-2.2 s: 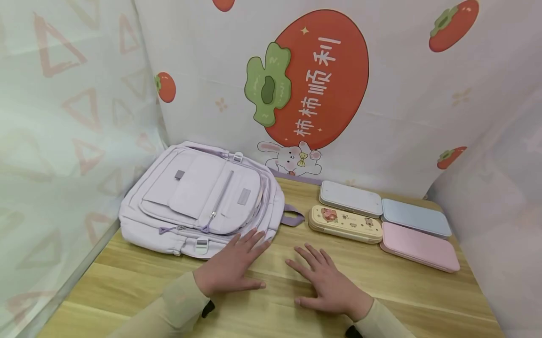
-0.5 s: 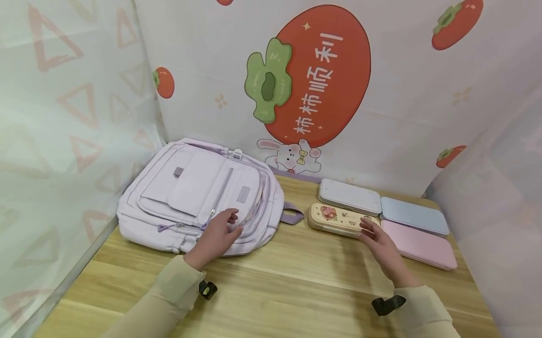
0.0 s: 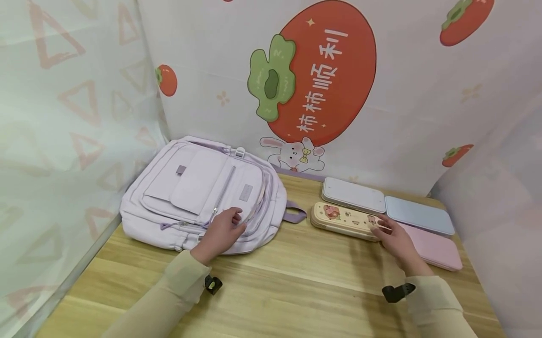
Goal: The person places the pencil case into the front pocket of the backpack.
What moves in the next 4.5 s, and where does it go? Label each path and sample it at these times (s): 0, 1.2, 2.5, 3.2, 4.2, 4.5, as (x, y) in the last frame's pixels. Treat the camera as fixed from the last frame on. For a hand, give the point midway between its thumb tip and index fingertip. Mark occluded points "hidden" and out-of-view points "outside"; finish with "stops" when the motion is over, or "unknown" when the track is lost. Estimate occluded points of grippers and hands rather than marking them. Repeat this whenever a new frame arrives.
lavender backpack: (205, 193) (206, 193) (210, 210) stops
left hand: (243, 220) (238, 227) (238, 240) (247, 248) (243, 244) (241, 240)

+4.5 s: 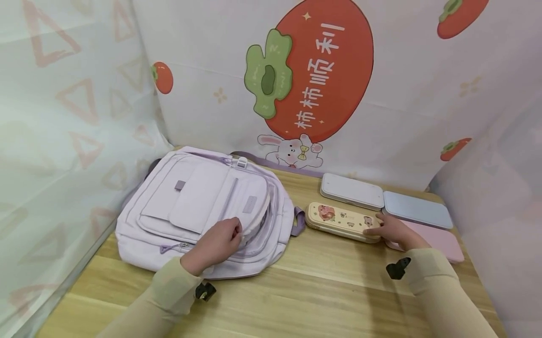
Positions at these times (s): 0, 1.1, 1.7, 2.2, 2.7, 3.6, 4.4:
yellow cartoon pencil case: (344, 222) (343, 216) (341, 207) (311, 210) (285, 213) (263, 223) (257, 223)
left hand: (238, 237) (234, 233) (226, 225) (215, 216) (206, 209) stops
right hand: (373, 223) (379, 216) (380, 208) (349, 211) (321, 213) (299, 219) (293, 223)

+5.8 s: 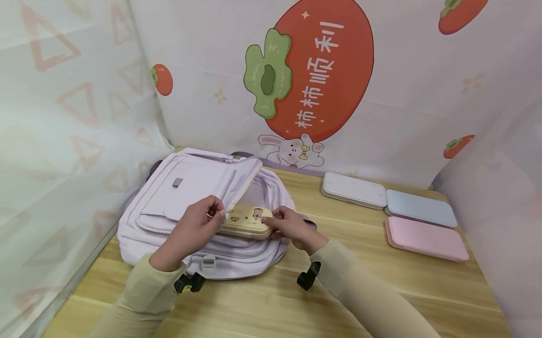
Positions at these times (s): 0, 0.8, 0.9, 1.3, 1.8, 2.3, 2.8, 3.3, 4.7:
right hand: (266, 220) (248, 220) (247, 221) (246, 220) (262, 205) (291, 194) (317, 193) (336, 200) (380, 205)

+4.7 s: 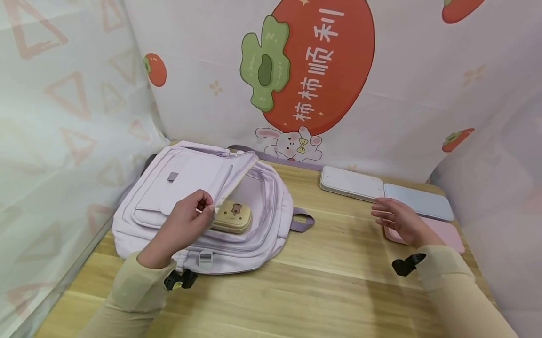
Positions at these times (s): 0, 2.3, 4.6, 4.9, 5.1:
right hand: (379, 200) (460, 225) unknown

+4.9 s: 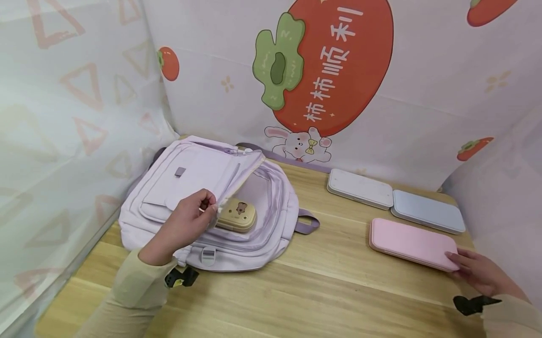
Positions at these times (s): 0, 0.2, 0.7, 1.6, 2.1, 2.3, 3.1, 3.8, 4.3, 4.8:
pink pencil case: hidden hidden (404, 243) (397, 217) (393, 216) (392, 216) (381, 213) (373, 212) hidden hidden

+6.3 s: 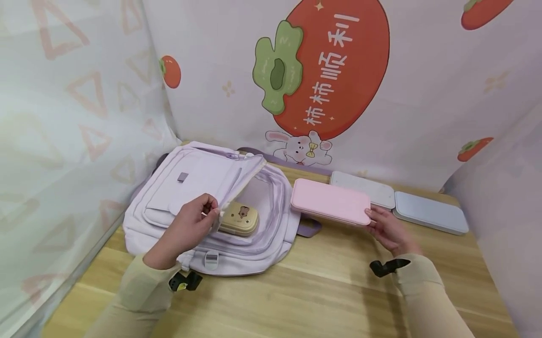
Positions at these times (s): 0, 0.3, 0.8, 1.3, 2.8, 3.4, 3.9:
pink pencil case: (330, 202) (325, 202) (312, 200) (302, 197) (278, 193) (273, 194) (269, 194)
right hand: (367, 209) (361, 208) (347, 204) (337, 201) (312, 197) (305, 196) (300, 196)

